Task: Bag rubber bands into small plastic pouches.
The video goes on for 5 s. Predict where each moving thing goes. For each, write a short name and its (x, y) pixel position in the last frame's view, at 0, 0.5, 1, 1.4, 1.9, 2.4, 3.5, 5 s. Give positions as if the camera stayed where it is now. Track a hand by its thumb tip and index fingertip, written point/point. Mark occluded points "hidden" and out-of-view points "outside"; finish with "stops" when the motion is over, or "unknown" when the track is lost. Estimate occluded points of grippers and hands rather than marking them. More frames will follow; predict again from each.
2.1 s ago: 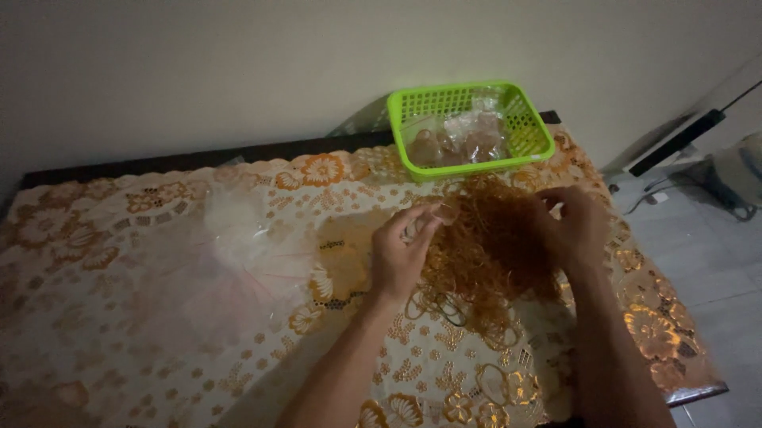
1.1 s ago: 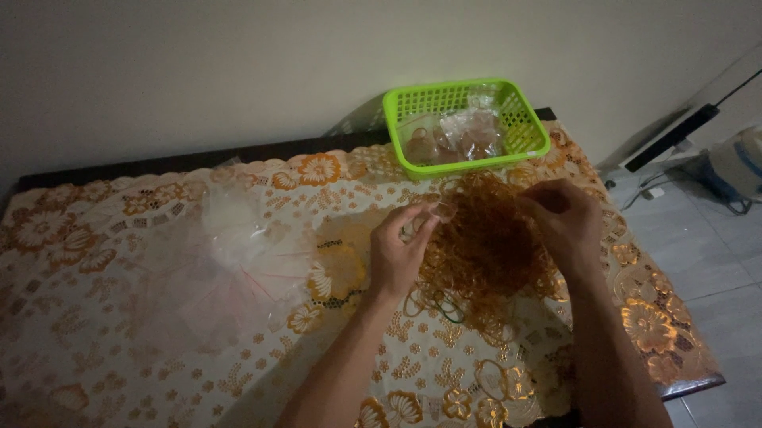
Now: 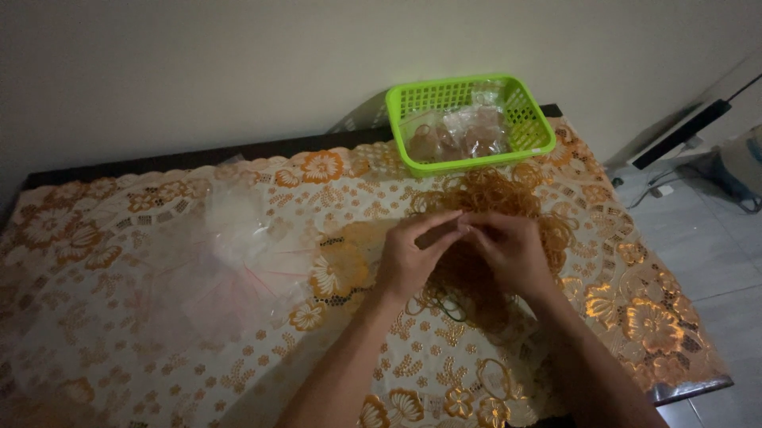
small clear plastic pouch: (446, 233) (440, 236) (445, 240) (447, 240) (447, 238) (450, 238) (458, 233) (427, 215)
left hand: (455, 233)/(459, 209) (450, 219)/(458, 214) (448, 209)/(459, 241) (443, 213)/(454, 248) (430, 219)/(467, 219) (467, 266)/(470, 225) (461, 250)/(472, 224) (442, 223)/(431, 194)
right hand: (463, 227)/(456, 218) (468, 223)/(454, 216) (454, 249)/(443, 234) (456, 243)/(448, 227) (464, 230)/(452, 235) (464, 229)/(457, 225) (476, 226)/(467, 220) (536, 184)/(535, 191)

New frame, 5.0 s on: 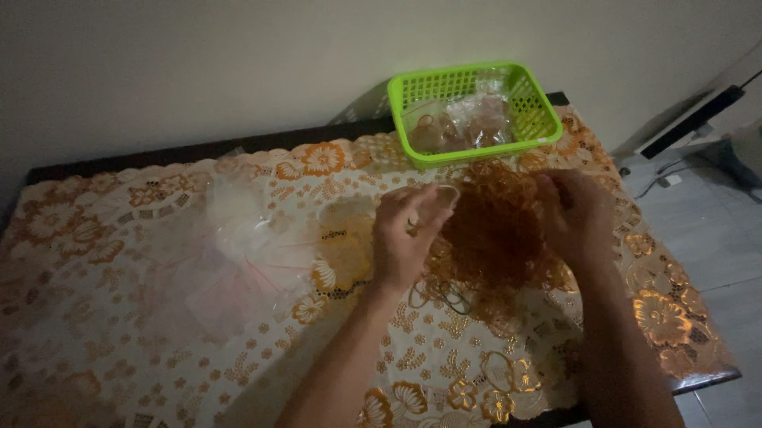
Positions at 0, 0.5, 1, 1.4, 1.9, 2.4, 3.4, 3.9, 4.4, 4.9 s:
small clear plastic pouch: (429, 207) (425, 205) (439, 211) (440, 215) (448, 220) (447, 227) (448, 235) (440, 218) (444, 237) (443, 238)
orange rubber band: hidden hidden (510, 211) (498, 215) (474, 212) hidden hidden hidden hidden hidden
left hand: (444, 215)/(433, 186) (440, 208)/(427, 180) (451, 217)/(443, 188) (452, 220)/(448, 191) (453, 227)/(457, 200) (455, 229)/(462, 202) (458, 236)/(469, 209) (438, 206)/(437, 188) (450, 195)/(472, 218) (437, 212)/(459, 223)
right hand: (541, 174)/(539, 181) (504, 217)/(510, 210) (512, 200)/(511, 189) (500, 203)/(501, 191) (494, 207)/(489, 195) (475, 216)/(462, 213) (473, 234)/(451, 238) (468, 212)/(469, 193) (466, 226)/(466, 221) (479, 227)/(473, 235)

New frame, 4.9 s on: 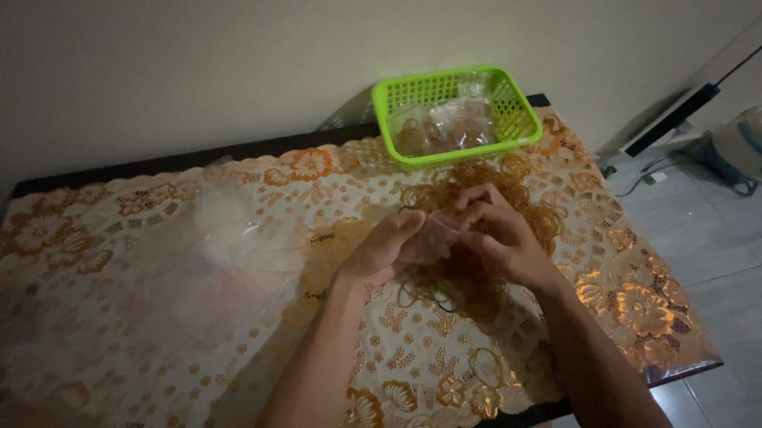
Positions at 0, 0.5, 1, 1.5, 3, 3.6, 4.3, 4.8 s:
small clear plastic pouch: (431, 240) (439, 247) (432, 229) (427, 215) (453, 233) (445, 234) (453, 221) (456, 214)
left hand: (425, 214)/(447, 226) (450, 230)/(465, 228) (432, 229)/(444, 218) (430, 207)/(429, 191) (455, 234)/(456, 218) (454, 235)/(459, 213) (446, 223)/(447, 195) (442, 223)/(439, 189)
right hand: (465, 229)/(459, 236) (468, 227)/(464, 230) (581, 164)/(572, 165) (520, 197)/(529, 194) (478, 215)/(482, 203) (461, 237)/(442, 224) (485, 230)/(476, 220) (485, 214)/(479, 197)

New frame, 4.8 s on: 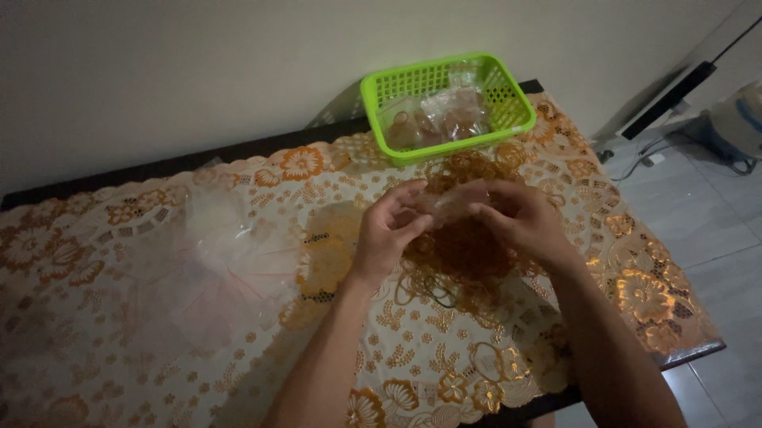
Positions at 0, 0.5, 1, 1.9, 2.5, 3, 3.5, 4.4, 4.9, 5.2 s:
small clear plastic pouch: (443, 207) (434, 214) (419, 209) (414, 206) (420, 206) (427, 212) (425, 218) (436, 217) (443, 207) (441, 211)
orange rubber band: hidden hidden hidden hidden (482, 191) (465, 202) (440, 212) hidden hidden hidden
left hand: (430, 217)/(425, 182) (453, 229)/(434, 181) (430, 214)/(425, 189) (426, 212)/(421, 190) (426, 209)/(425, 191) (431, 215)/(430, 195) (429, 222)/(433, 196) (440, 221)/(438, 194) (430, 212)/(433, 200) (444, 224)/(437, 199)
right hand: (472, 205)/(465, 188) (464, 212)/(452, 220) (544, 146)/(544, 143) (488, 173)/(485, 170) (484, 187)/(485, 180) (475, 192)/(475, 190) (453, 203)/(445, 199) (444, 216)/(446, 226) (473, 202)/(466, 195) (473, 206)/(466, 202)

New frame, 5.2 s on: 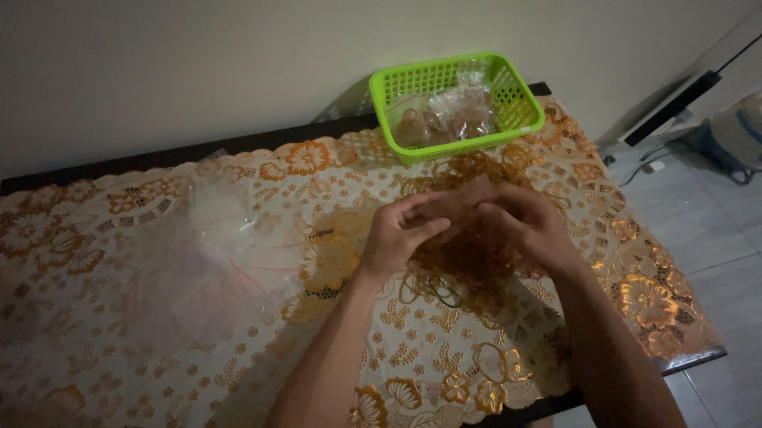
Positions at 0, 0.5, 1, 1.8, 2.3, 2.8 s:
small clear plastic pouch: (450, 209) (444, 209) (434, 220) (379, 176) (364, 202) (380, 206)
orange rubber band: hidden hidden hidden hidden (504, 173) (469, 197)
left hand: (453, 223)/(446, 197) (459, 225)/(439, 178) (449, 223)/(448, 190) (373, 173)/(359, 158) (364, 196)/(357, 175) (388, 204)/(384, 185)
right hand: (482, 205)/(475, 201) (468, 207)/(460, 197) (447, 217)/(431, 213) (508, 183)/(504, 178) (506, 170)/(504, 161) (470, 195)/(477, 187)

